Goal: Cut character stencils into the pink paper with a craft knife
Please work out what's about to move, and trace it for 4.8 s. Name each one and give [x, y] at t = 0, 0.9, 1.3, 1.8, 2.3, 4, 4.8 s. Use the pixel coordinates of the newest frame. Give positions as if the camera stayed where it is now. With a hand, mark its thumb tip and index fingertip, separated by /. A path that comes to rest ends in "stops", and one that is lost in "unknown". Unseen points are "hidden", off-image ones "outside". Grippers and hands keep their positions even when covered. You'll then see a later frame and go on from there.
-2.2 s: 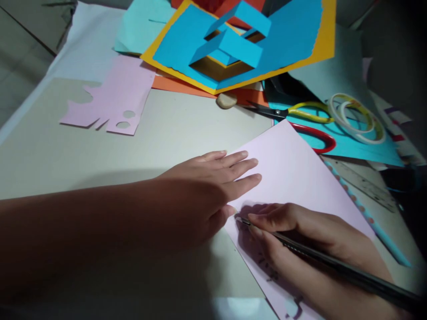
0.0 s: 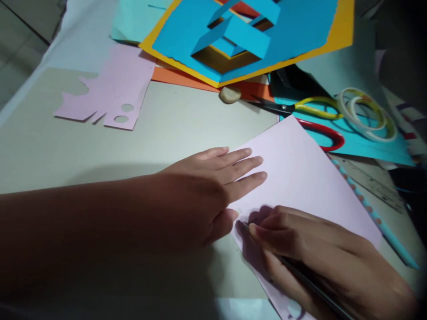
metal craft knife: [304, 276] [312, 269] [312, 269] [331, 255] [331, 258] hidden [317, 272]
right hand: [258, 244]/[278, 272] [247, 242]/[260, 253] [252, 248]/[263, 254] [257, 234]/[261, 240] [253, 225]/[246, 227] unknown

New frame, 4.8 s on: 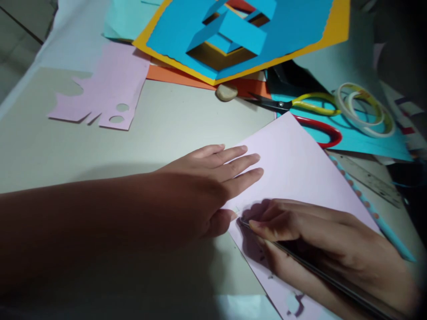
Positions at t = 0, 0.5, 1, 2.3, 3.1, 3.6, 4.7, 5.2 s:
metal craft knife: [314, 268] [320, 265] [320, 267] [318, 266] [321, 265] [332, 250] [315, 265] [319, 265]
left hand: [227, 208]/[258, 174] [226, 207]/[259, 174] [226, 210]/[259, 173] [243, 239]/[260, 171] [240, 236]/[259, 170] [244, 239]/[259, 169] [244, 240]/[259, 166] [238, 236]/[258, 165]
right hand: [248, 235]/[256, 250] [253, 232]/[247, 230] [260, 225]/[264, 243] [263, 230]/[271, 247] [259, 229]/[257, 235] [259, 223]/[255, 224] [253, 242]/[254, 247] [255, 240]/[260, 245]

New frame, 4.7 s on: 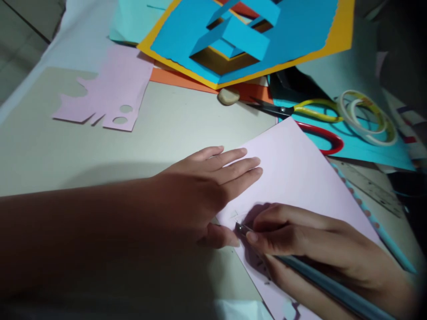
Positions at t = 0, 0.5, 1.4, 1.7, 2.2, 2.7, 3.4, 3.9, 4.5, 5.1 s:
metal craft knife: [314, 276] [318, 276] [328, 278] [325, 277] [335, 264] [336, 266] [331, 272] [327, 273] [327, 270] [320, 274]
left hand: [242, 246]/[259, 171] [236, 241]/[258, 170] [236, 242]/[258, 171] [232, 237]/[258, 171] [238, 233]/[258, 171] [229, 210]/[259, 172] [223, 208]/[259, 171] stops
right hand: [252, 248]/[253, 254] [254, 247]/[258, 253] [252, 249]/[264, 260] [252, 245]/[256, 247] [258, 234]/[256, 234] [256, 233]/[252, 228] [248, 234]/[249, 234] [233, 245]/[247, 240] [250, 233]/[250, 237] [248, 233]/[247, 233]

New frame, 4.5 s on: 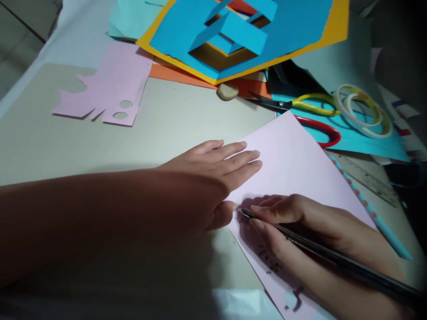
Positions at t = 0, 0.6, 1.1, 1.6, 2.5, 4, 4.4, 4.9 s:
metal craft knife: [327, 253] [320, 258] [310, 266] [310, 269] [338, 249] [279, 256] [280, 255] hidden
left hand: [223, 200]/[259, 164] [225, 201]/[257, 164] [228, 203]/[258, 165] [225, 202]/[257, 165] [226, 201]/[258, 164] [241, 231]/[256, 159] unknown
right hand: [251, 223]/[251, 226] [250, 224]/[248, 223] [248, 225]/[257, 235] [258, 228]/[270, 253] [238, 242]/[255, 238] [245, 216]/[235, 215] [245, 219]/[235, 217] unknown

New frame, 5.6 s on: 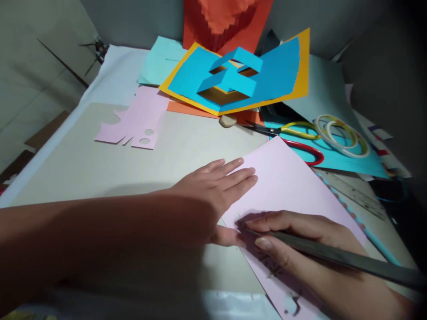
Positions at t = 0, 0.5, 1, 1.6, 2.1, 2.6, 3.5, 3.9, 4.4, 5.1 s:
metal craft knife: [330, 254] [313, 257] [304, 251] [303, 251] [307, 253] [307, 248] [313, 248] [313, 247] [313, 247] [303, 249]
left hand: [242, 241]/[253, 179] [240, 239]/[254, 179] [240, 238]/[255, 182] [235, 237]/[256, 183] [239, 220]/[257, 179] [238, 217]/[258, 178] [233, 235]/[257, 178] [236, 239]/[256, 177] [228, 239]/[257, 176] [226, 232]/[257, 178]
right hand: [254, 237]/[246, 230] [248, 241]/[245, 236] [248, 244]/[244, 233] [227, 242]/[226, 228] [248, 236]/[244, 237] [228, 231]/[232, 222] [252, 232]/[246, 232] [252, 231]/[247, 234] [253, 229]/[251, 236] [248, 235]/[244, 235]

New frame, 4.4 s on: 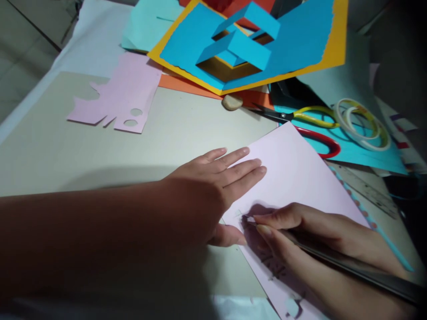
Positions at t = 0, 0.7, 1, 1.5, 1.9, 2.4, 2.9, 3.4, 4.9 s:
metal craft knife: [330, 256] [324, 263] [321, 259] [315, 256] [312, 255] [314, 254] [318, 255] [321, 252] [315, 262]
left hand: [226, 235]/[262, 168] [223, 228]/[262, 170] [229, 229]/[263, 170] [241, 231]/[263, 171] [245, 233]/[263, 171] [244, 235]/[263, 171] [245, 233]/[262, 171] [243, 237]/[265, 178] [240, 242]/[264, 175]
right hand: [256, 230]/[254, 236] [252, 238]/[248, 240] [250, 233]/[246, 240] [251, 234]/[245, 234] [250, 236]/[245, 239] [250, 233]/[242, 238] [252, 232]/[247, 235] [257, 231]/[251, 238] [251, 239]/[248, 243]

